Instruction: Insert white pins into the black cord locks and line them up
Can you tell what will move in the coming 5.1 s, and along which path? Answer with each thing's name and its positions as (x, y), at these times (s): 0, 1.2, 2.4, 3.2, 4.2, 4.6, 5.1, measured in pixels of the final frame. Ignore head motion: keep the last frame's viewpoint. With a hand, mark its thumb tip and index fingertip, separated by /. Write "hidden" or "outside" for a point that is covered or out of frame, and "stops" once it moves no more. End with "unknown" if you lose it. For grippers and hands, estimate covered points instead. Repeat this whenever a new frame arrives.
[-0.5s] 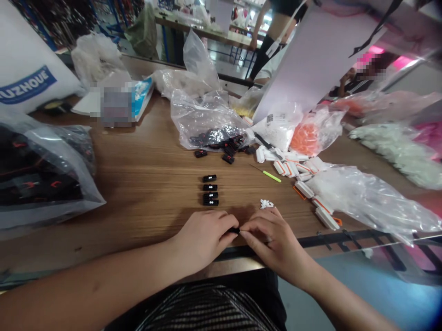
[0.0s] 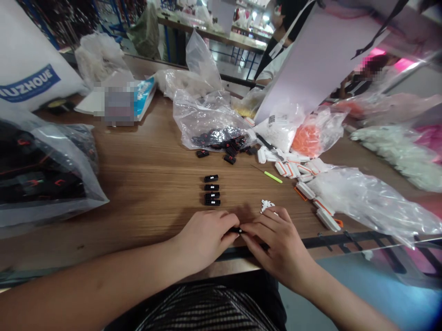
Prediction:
black cord lock: (236, 230) (241, 230) (242, 230) (236, 229) (236, 230) (239, 230) (229, 182)
small white pin: hidden hidden (274, 196) (240, 229) (240, 230) (241, 230) hidden
left hand: (234, 233)/(235, 232) (234, 233)/(236, 232) (234, 235)/(235, 232) (234, 234)/(235, 233) (234, 232)/(234, 233) (235, 232)/(235, 232) (243, 245)/(236, 246)
right hand: (246, 233)/(241, 235) (275, 199)/(275, 208) (275, 198)/(277, 205) (247, 230)/(243, 236) (247, 235)/(243, 238) (247, 230)/(241, 230) (234, 184)/(232, 184)

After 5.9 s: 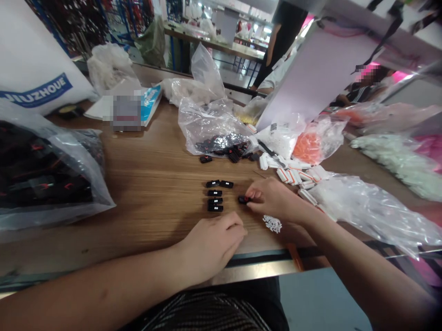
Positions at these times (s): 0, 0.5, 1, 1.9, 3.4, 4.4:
black cord lock: (244, 200) (242, 234) (242, 234) (237, 234) (241, 233) (241, 233)
small white pin: hidden hidden (269, 207) (242, 235) stops
right hand: (251, 202)/(248, 200) (267, 206)/(264, 210) (272, 209)/(270, 212) (249, 233)/(248, 238) (280, 211)/(276, 213) (284, 208)/(284, 212)

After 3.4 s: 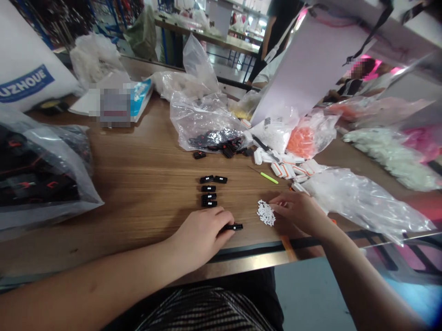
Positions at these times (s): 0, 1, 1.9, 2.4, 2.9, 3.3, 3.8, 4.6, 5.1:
black cord lock: (235, 227) (235, 227) (230, 227) (230, 227) (236, 208) (221, 187) stops
black cord lock: (247, 152) (247, 152) (247, 152) (247, 152) (247, 152) (247, 152) (247, 150) (234, 224) (232, 227)
small white pin: hidden (274, 203) (234, 227) (234, 228) (238, 208) hidden hidden hidden hidden
left hand: (231, 230)/(231, 230) (230, 231)/(230, 230) (230, 231)/(230, 231) (229, 230)/(230, 231) (238, 234)/(235, 233) (239, 242)/(232, 244) (237, 239)/(230, 241) (231, 229)/(235, 228) (230, 230)/(234, 226)
right hand: (273, 205)/(270, 207) (278, 202)/(277, 205) (239, 225)/(240, 233) (242, 233)/(236, 233) (245, 210)/(246, 212) (232, 185)/(229, 184) (246, 155)/(248, 145) (253, 228)/(250, 211) unknown

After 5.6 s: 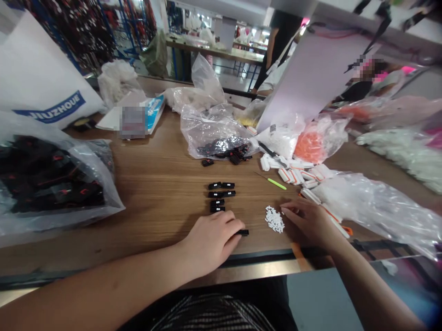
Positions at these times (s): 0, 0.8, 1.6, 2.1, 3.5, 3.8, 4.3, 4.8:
small white pin: hidden (289, 211) (288, 212) (289, 212) (242, 232) stops
right hand: (283, 209)/(280, 211) (293, 209)/(292, 213) (293, 212)/(290, 214) (293, 212)/(291, 215) (249, 231)/(248, 237) (249, 231)/(244, 237) (271, 222)/(263, 219) (286, 209)/(288, 216)

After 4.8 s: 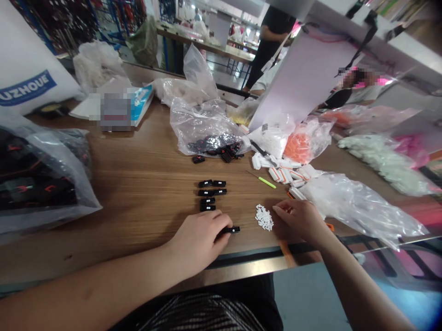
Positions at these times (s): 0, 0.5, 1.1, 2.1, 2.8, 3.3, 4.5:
black cord lock: (232, 230) (232, 230) (232, 229) (227, 229) (231, 229) (231, 229) (223, 197)
small white pin: hidden (277, 211) (277, 212) (231, 230) (233, 230) (233, 229) hidden
left hand: (226, 233)/(230, 233) (226, 233)/(229, 233) (226, 233)/(229, 232) (226, 232)/(225, 234) (226, 231)/(227, 232) (225, 231)/(228, 231) (237, 249)/(230, 250)
right hand: (276, 208)/(277, 214) (280, 210)/(278, 212) (279, 212)/(280, 218) (235, 228)/(236, 238) (242, 230)/(240, 230) (239, 230)/(238, 228) (239, 160)/(236, 158)

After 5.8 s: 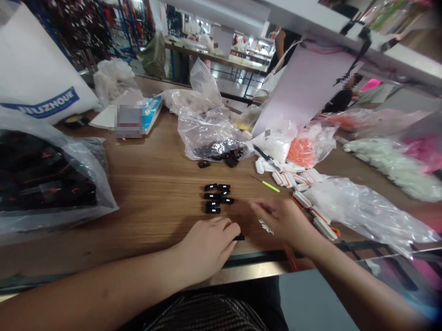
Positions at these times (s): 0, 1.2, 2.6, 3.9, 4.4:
small white pin: hidden (280, 218) (282, 218) (238, 239) hidden
right hand: (255, 208)/(250, 212) (284, 218)/(280, 219) (286, 217)/(284, 219) (243, 240)/(238, 244) (243, 243)/(234, 244)

